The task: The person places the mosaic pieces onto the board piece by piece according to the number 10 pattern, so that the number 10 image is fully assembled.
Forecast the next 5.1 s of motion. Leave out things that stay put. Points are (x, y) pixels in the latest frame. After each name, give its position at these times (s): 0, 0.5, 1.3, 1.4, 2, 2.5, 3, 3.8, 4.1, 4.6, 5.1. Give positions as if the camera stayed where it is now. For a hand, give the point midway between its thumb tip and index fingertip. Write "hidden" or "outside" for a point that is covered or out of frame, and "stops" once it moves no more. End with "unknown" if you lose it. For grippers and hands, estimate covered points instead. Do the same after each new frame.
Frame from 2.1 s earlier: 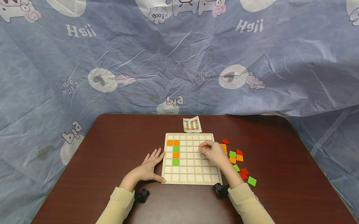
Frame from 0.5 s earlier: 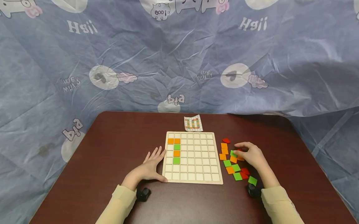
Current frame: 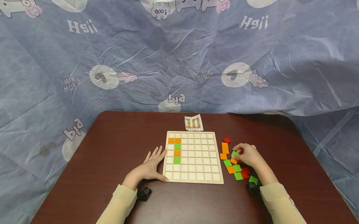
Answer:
green square tile: (235, 154) (230, 152) (193, 153) (189, 156) (178, 164) (176, 167) stops
right hand: (237, 154) (233, 152) (197, 154) (193, 156) (182, 161) (180, 166) (181, 166) (213, 153) (235, 156) (254, 173) (255, 180)

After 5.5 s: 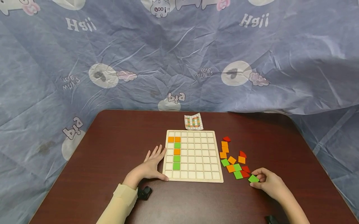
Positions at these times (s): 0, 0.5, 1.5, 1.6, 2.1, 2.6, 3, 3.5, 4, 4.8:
green square tile: (254, 179) (248, 171) (177, 159) (174, 161) (168, 166) stops
right hand: (255, 180) (249, 172) (182, 158) (178, 160) (172, 165) (173, 166) (185, 153) (226, 145) (233, 157) (235, 162)

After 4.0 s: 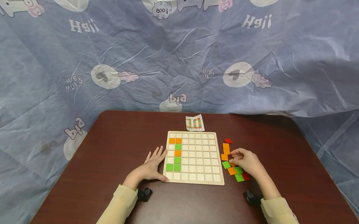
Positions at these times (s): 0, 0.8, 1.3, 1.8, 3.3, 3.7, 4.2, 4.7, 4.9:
orange square tile: (233, 164) (233, 163) (233, 162) (213, 155) (185, 168) stops
right hand: (234, 159) (236, 164) (235, 163) (216, 155) (188, 167) (189, 168) (195, 157) (225, 139) (232, 137)

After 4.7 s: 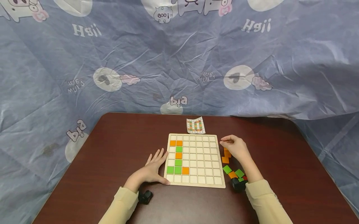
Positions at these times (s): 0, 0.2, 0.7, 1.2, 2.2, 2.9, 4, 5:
red quarter-circle tile: (229, 143) (229, 143) (229, 142) (229, 141) (222, 143) (224, 142) (194, 143) (193, 144)
right hand: (225, 141) (233, 140) (232, 142) (231, 143) (224, 144) (225, 143) (200, 141) (198, 143)

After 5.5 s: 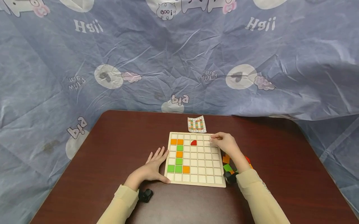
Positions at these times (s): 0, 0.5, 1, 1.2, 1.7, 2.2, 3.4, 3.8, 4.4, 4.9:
orange square tile: (231, 150) (231, 150) (231, 150) (230, 150) (231, 149) (232, 146) (195, 148) stops
right hand: (215, 139) (235, 145) (234, 151) (235, 151) (235, 151) (236, 148) (200, 146) (199, 147) (198, 148) (213, 143)

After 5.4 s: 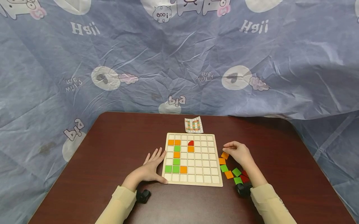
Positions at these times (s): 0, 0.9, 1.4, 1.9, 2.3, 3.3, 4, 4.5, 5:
orange square tile: (225, 156) (225, 156) (226, 155) (218, 149) (205, 146) (190, 155) stops
right hand: (228, 149) (228, 156) (230, 156) (222, 150) (209, 146) (196, 154) (196, 154) (214, 149) (226, 156)

